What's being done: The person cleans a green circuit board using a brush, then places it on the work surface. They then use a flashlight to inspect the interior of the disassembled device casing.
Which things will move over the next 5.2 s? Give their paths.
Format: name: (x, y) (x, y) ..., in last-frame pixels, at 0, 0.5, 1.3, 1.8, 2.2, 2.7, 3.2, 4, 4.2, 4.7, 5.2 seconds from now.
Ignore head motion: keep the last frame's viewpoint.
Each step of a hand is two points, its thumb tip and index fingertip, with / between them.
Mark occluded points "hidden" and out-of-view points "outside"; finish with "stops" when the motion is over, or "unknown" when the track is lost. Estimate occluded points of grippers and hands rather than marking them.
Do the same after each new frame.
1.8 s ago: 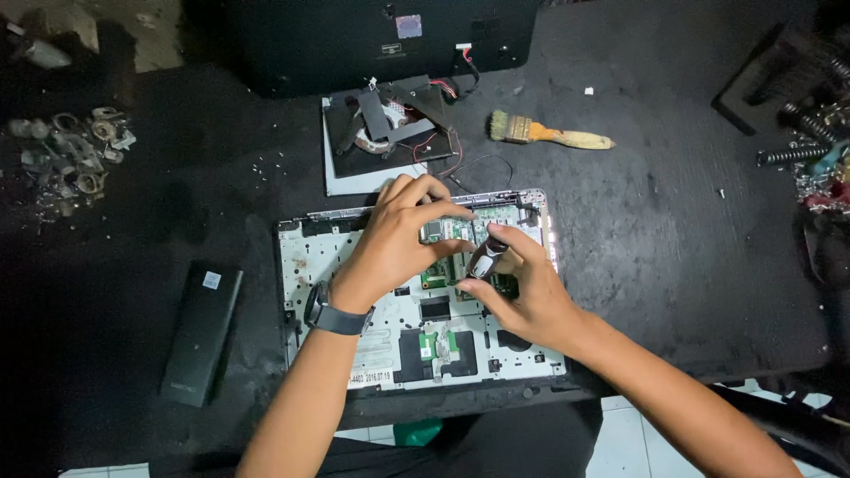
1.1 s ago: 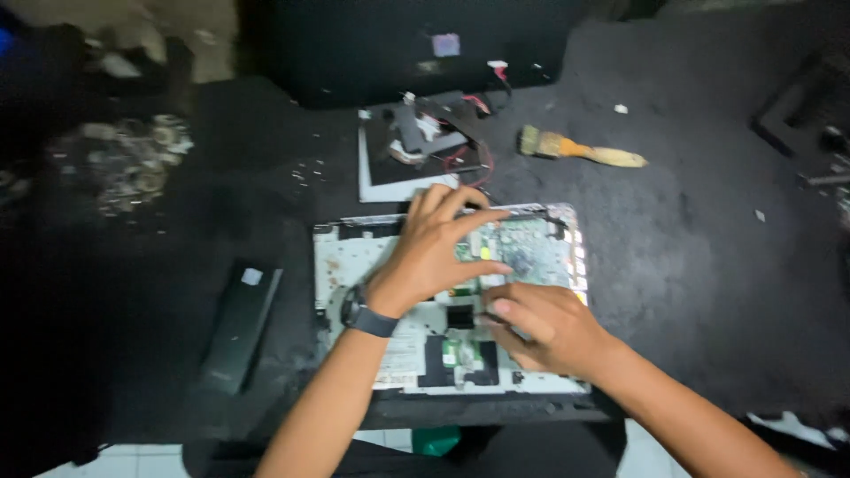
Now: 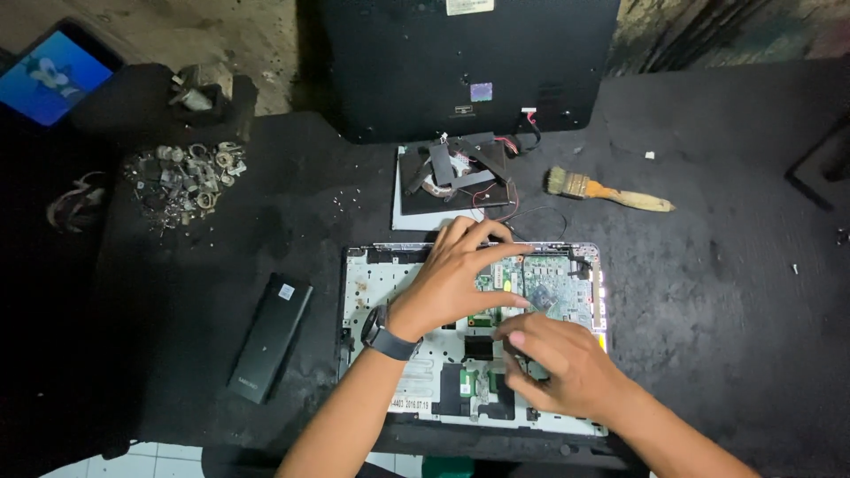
black and white screwdriver: (513, 345) (509, 352) (515, 340) (514, 346) (547, 311) (537, 314) (514, 337) (574, 295) (566, 292) stops
left hand: (524, 304)/(533, 252) (525, 305)/(535, 254) (524, 304)/(534, 254) (523, 305)/(534, 253) (520, 307)/(523, 260) (524, 299)/(526, 258) (522, 298)/(524, 258) (495, 345)/(495, 333) (506, 345)/(496, 340) (504, 343)/(498, 338) (344, 208)/(344, 206)
right hand: (507, 354)/(513, 332) (492, 357)/(510, 343) (501, 350)/(515, 328) (509, 356)/(511, 331) (513, 325)/(564, 270) (513, 325)/(549, 276) (505, 349)/(517, 312) (564, 308)/(637, 276) (559, 307)/(625, 275) (550, 301)/(608, 268) (556, 304)/(613, 269)

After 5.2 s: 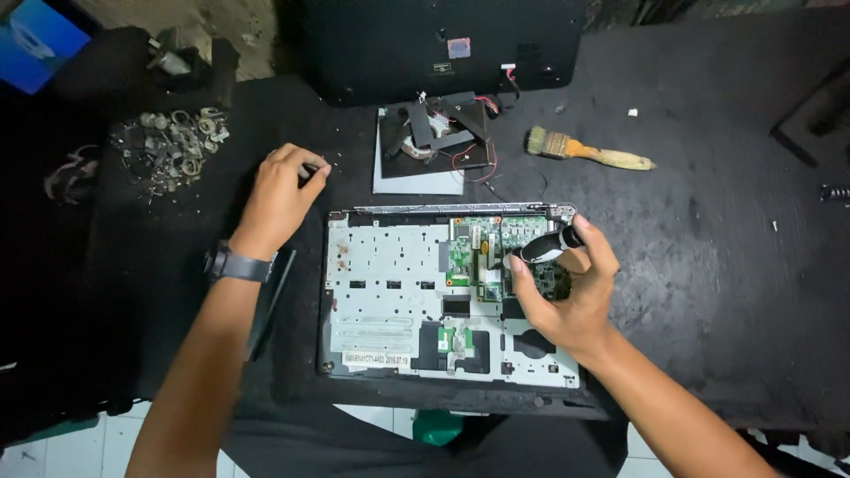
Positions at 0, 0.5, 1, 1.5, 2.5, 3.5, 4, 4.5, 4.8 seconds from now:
black and white screwdriver: (539, 248) (541, 249) (600, 239) (660, 213) (608, 235) stops
green circuit board: (502, 255) (502, 255) (502, 255) (507, 258) (513, 258) (489, 176) (498, 171) stops
wooden-handled paintbrush: (587, 153) (587, 153) (587, 153) (587, 153) (598, 157) (568, 140) (570, 160) (521, 172) (527, 164)
left hand: (323, 169)/(323, 168) (321, 168)/(319, 165) (353, 180)/(350, 171) (464, 286)/(476, 238) (472, 261)/(456, 231) (479, 165)/(462, 137) (469, 152)/(466, 129) stops
right hand: (530, 262)/(583, 224) (532, 261)/(585, 224) (561, 243)/(659, 209) (652, 226)/(702, 148) (623, 180)/(640, 161) (603, 120)/(582, 120) (563, 162)/(570, 154) (518, 183)/(510, 170) (517, 175)/(505, 160)

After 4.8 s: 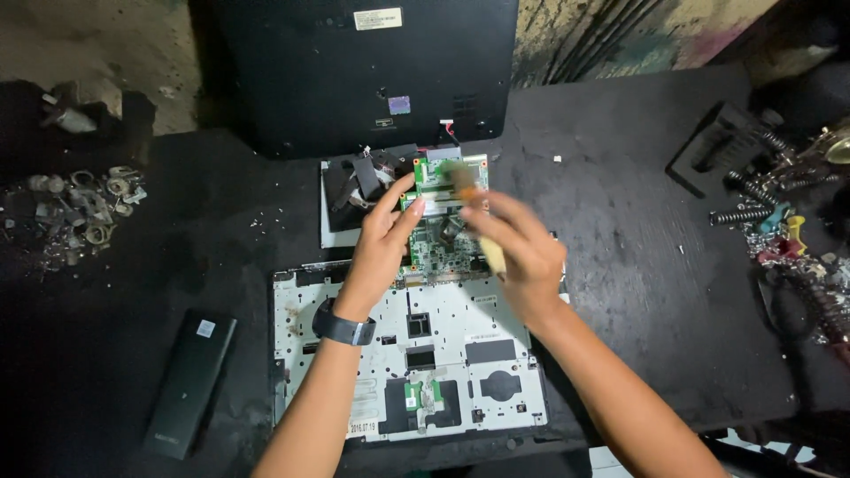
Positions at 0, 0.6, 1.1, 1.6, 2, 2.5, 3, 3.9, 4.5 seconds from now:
wooden-handled paintbrush: (478, 215) (459, 216) (567, 204) (507, 177) (513, 158) (537, 145) (479, 221) (504, 203) (468, 209)
left hand: (418, 208)/(411, 181) (420, 204)/(414, 178) (426, 200)/(417, 174) (433, 209)/(419, 182) (427, 205)/(419, 171) (422, 206)/(421, 170) (433, 204)/(421, 178) (435, 201)/(421, 171) (433, 222)/(410, 177)
right hand: (469, 225)/(458, 213) (457, 224)/(445, 215) (553, 181)/(555, 178) (486, 176)/(484, 170) (498, 166)/(492, 163) (503, 139)/(509, 141) (464, 231)/(463, 206) (490, 204)/(492, 186) (457, 224)/(452, 197)

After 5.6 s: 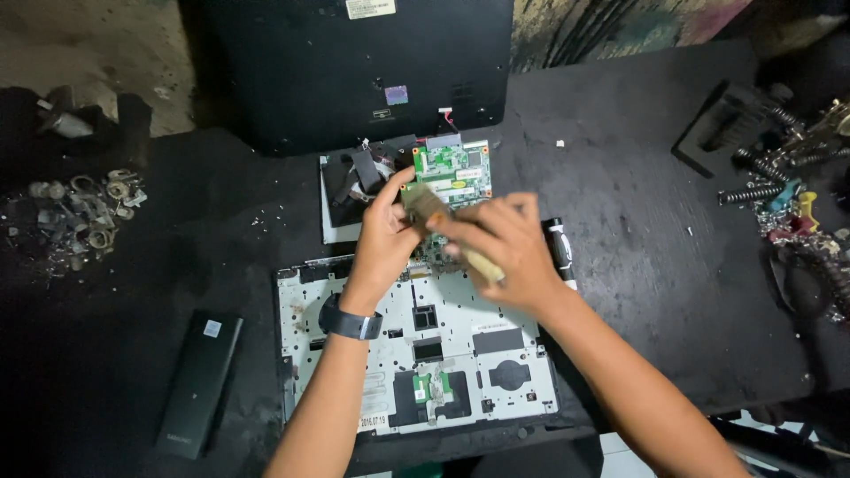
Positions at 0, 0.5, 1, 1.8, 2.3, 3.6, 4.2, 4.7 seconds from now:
wooden-handled paintbrush: (452, 231) (530, 196) (558, 183) (543, 187) (620, 179) (547, 206) (532, 214) (545, 211)
right hand: (442, 249)/(439, 228) (527, 188)/(534, 190) (558, 173)/(567, 179) (539, 180)/(549, 188) (572, 174)/(563, 159) (496, 196)/(497, 190) (480, 200)/(478, 195) (495, 196)/(495, 195)

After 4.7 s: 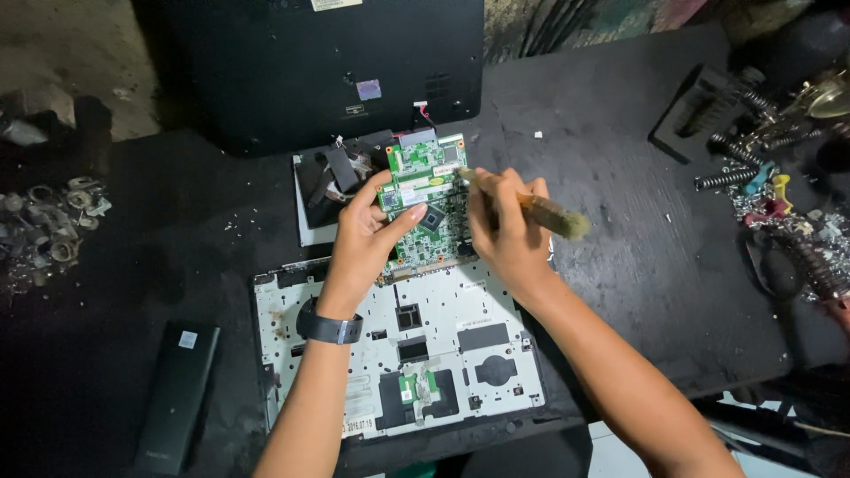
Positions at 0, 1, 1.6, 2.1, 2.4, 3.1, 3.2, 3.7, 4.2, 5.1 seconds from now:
wooden-handled paintbrush: (525, 203) (504, 214) (513, 203) (484, 209) (485, 209) (485, 209) (485, 209) (485, 208) (487, 208) (499, 204)
right hand: (474, 190)/(473, 189) (452, 202)/(450, 194) (474, 194)/(482, 202) (461, 210)/(452, 217) (455, 211)/(452, 218) (452, 216)/(450, 220) (452, 216)/(452, 221) (453, 212)/(450, 217) (451, 211)/(449, 215) (462, 202)/(468, 215)

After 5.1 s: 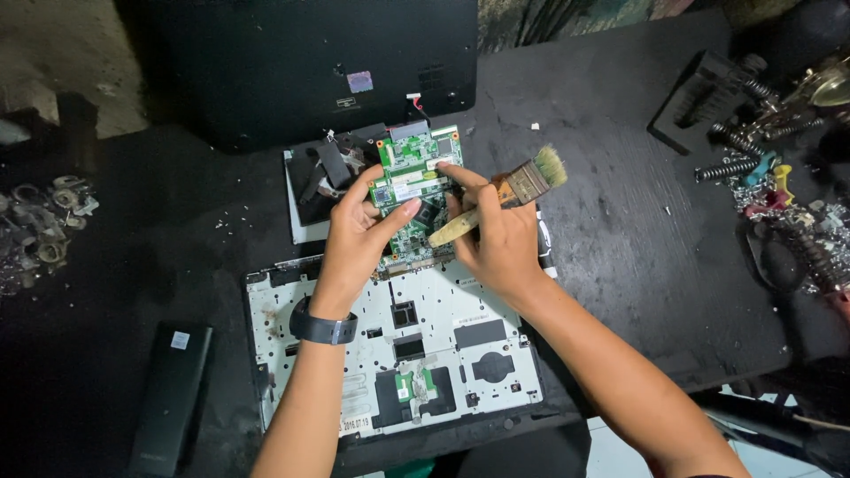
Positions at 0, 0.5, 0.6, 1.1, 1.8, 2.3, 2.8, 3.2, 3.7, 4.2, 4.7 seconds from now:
wooden-handled paintbrush: (494, 199) (506, 198) (502, 199) (476, 202) (484, 204) (478, 202) (463, 207) (460, 208) (457, 207) (454, 209) (568, 190)
right hand: (456, 198)/(462, 210) (461, 191)/(467, 205) (459, 190)/(465, 205) (448, 197)/(440, 195) (444, 201)/(445, 206) (442, 200)/(459, 178) (455, 217)/(434, 210) (438, 210)/(434, 218) (442, 214)/(430, 221) (449, 222)/(427, 219) (500, 159)/(536, 180)

